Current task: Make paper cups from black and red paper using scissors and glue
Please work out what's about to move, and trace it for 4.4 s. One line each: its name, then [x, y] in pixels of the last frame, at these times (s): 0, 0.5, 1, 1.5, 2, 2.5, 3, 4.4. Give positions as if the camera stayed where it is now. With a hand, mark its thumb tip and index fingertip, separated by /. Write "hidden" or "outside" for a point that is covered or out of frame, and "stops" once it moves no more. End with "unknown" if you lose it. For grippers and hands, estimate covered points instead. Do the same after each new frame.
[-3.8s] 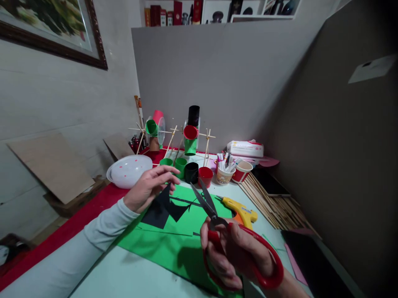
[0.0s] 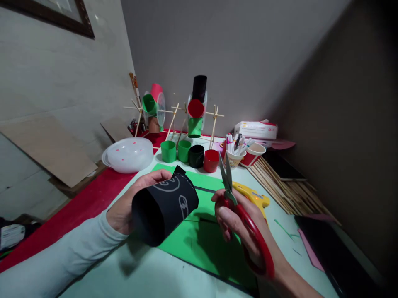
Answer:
black paper cup with white doodles: [164, 207] [186, 238] [197, 244] [189, 240] [168, 212] [173, 224] [173, 227] [157, 224]
red-handled scissors: [231, 199] [229, 200] [232, 199] [234, 199] [216, 214] [213, 220] [213, 220] [208, 226]
left hand: [173, 182]/[172, 181] [190, 203]/[183, 207] [192, 205]/[189, 214] [191, 203]/[185, 215] [173, 181]/[170, 190] [177, 189]/[178, 198] [178, 190]/[180, 198] [174, 187]/[171, 198]
right hand: [218, 205]/[214, 206] [209, 213]/[209, 205] [207, 210]/[213, 198] [211, 207]/[215, 197] [202, 219]/[209, 220] [199, 232]/[204, 223] [202, 227]/[206, 225] [208, 235]/[219, 242]

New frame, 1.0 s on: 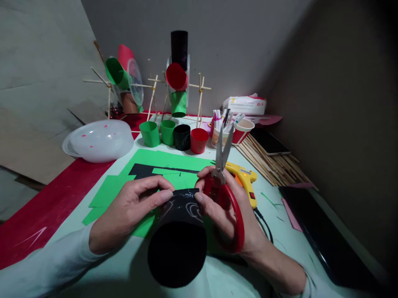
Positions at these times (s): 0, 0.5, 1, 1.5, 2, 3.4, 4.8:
black paper cup with white doodles: [178, 236] [169, 232] [141, 203] [150, 216] [149, 219] [133, 217] [135, 213]
red-handled scissors: [220, 179] [222, 178] [203, 197] [200, 202] [200, 203] [195, 209] [196, 207]
left hand: [176, 190]/[173, 199] [174, 188]/[169, 202] [148, 166]/[147, 176] [156, 174]/[158, 184] [156, 175]/[159, 185] [151, 172]/[149, 186] [156, 175]/[157, 184]
right hand: [192, 194]/[199, 179] [196, 190]/[201, 178] [186, 204]/[195, 203] [184, 218]/[191, 207] [188, 212]/[193, 209] [196, 218]/[207, 224] [187, 211]/[203, 223]

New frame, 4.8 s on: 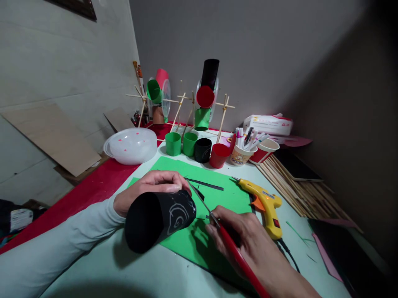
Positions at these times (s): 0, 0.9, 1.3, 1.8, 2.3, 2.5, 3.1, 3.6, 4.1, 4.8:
black paper cup with white doodles: [159, 219] [179, 210] [182, 214] [177, 212] [177, 212] [177, 212] [197, 209] [196, 219] [196, 222] [185, 200]
red-handled scissors: [217, 223] [220, 214] [224, 211] [217, 216] [224, 203] [231, 199] [237, 192] [241, 187] [241, 189] [238, 195]
small black paper trimming: [199, 194] [200, 193] [203, 200] [172, 191] hidden hidden hidden hidden hidden hidden
left hand: [183, 186]/[182, 194] [199, 202]/[213, 187] [203, 205]/[216, 199] [187, 167]/[194, 180] unknown
right hand: [207, 226]/[224, 242] [232, 215]/[221, 211] [231, 212]/[224, 202] [228, 218]/[220, 206] [228, 211]/[223, 199] [223, 204]/[223, 200] [224, 208]/[222, 191] [222, 204]/[224, 187] [223, 202]/[225, 187] [222, 201]/[227, 195]

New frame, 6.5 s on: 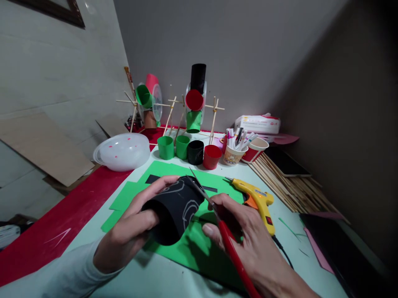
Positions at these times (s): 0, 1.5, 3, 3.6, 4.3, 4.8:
black paper cup with white doodles: [175, 209] [167, 212] [168, 218] [167, 220] [160, 201] [159, 204]
red-handled scissors: [217, 213] [217, 218] [214, 221] [215, 224] [217, 214] [218, 220]
left hand: [165, 206]/[174, 180] [160, 213]/[183, 180] [160, 218]/[180, 186] [161, 217]/[182, 188] [157, 192]/[177, 177] unknown
right hand: [202, 222]/[212, 221] [213, 226]/[226, 238] [204, 226]/[225, 238] [207, 226]/[226, 240] [204, 222]/[220, 236] [219, 222]/[209, 252]

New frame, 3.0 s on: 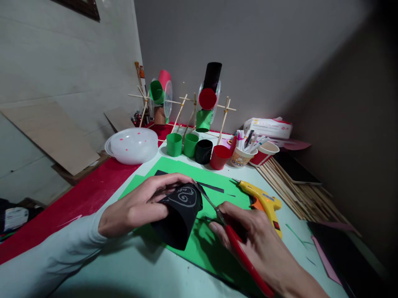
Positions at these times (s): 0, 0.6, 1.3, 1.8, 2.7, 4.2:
black paper cup with white doodles: [177, 214] [177, 215] [171, 196] [171, 198] [171, 204] [204, 233]
red-handled scissors: [223, 220] [224, 223] [227, 213] [230, 219] [227, 264] [246, 198]
left hand: [170, 212]/[190, 183] [172, 211]/[192, 185] [168, 187]/[187, 174] unknown
right hand: [212, 224]/[233, 238] [215, 225]/[234, 240] [215, 220]/[229, 235] [233, 222]/[219, 250] outside/[211, 297] [223, 209]/[224, 194]

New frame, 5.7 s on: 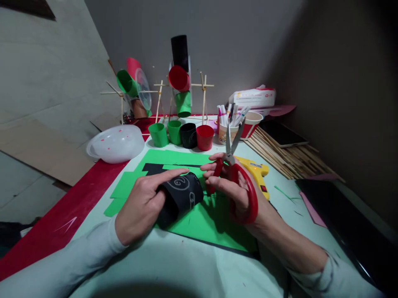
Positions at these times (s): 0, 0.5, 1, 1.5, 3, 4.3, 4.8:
black paper cup with white doodles: [180, 197] [177, 186] [182, 178] [185, 179] [170, 173] [176, 175] [173, 172]
red-handled scissors: [231, 162] [213, 165] [217, 164] [211, 169] [215, 164] [211, 171] [210, 171]
left hand: [171, 189]/[191, 174] [182, 179]/[192, 182] [169, 166]/[180, 165] [184, 190]/[185, 186] [180, 178]/[178, 179] [182, 190]/[187, 179] [180, 185]/[180, 186]
right hand: [207, 177]/[211, 161] [189, 201]/[197, 165] [202, 183]/[200, 162] [208, 170]/[197, 169] [204, 171]/[199, 160] [201, 178]/[197, 171] [198, 187]/[194, 182]

